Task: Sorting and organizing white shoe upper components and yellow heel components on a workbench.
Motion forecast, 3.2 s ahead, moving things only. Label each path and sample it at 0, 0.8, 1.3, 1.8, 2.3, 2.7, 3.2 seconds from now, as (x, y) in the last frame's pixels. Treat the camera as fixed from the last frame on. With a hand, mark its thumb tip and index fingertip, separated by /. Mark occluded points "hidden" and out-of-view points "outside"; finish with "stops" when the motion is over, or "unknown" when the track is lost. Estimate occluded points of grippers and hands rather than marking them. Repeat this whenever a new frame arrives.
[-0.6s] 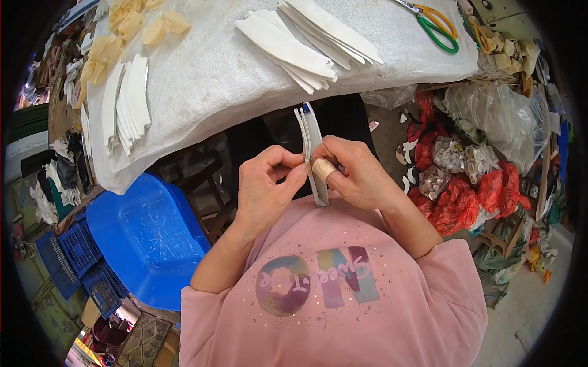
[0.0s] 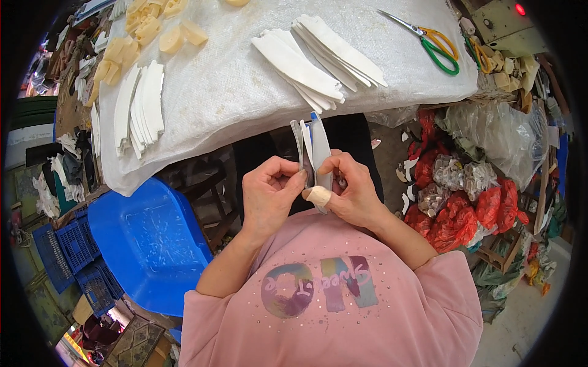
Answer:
stack of white curved shoe upper pieces: (298, 68) (298, 68) (298, 68) (296, 76) (324, 32) (293, 94) outside
stack of white curved shoe upper pieces: (340, 52) (340, 52) (340, 52) (330, 76) (386, 38) (336, 88) outside
left hand: (302, 174)/(301, 171) (288, 79)/(303, 70) (272, 71)/(249, 65) (301, 77)/(285, 66) (325, 23)/(322, 20) (296, 109)/(286, 90) outside
right hand: (319, 183)/(321, 174) (370, 30)/(361, 6) (350, 54)/(350, 40) (326, 81)/(342, 70) (380, 54)/(373, 51) (331, 129)/(342, 108) (421, 9)/(415, 15)

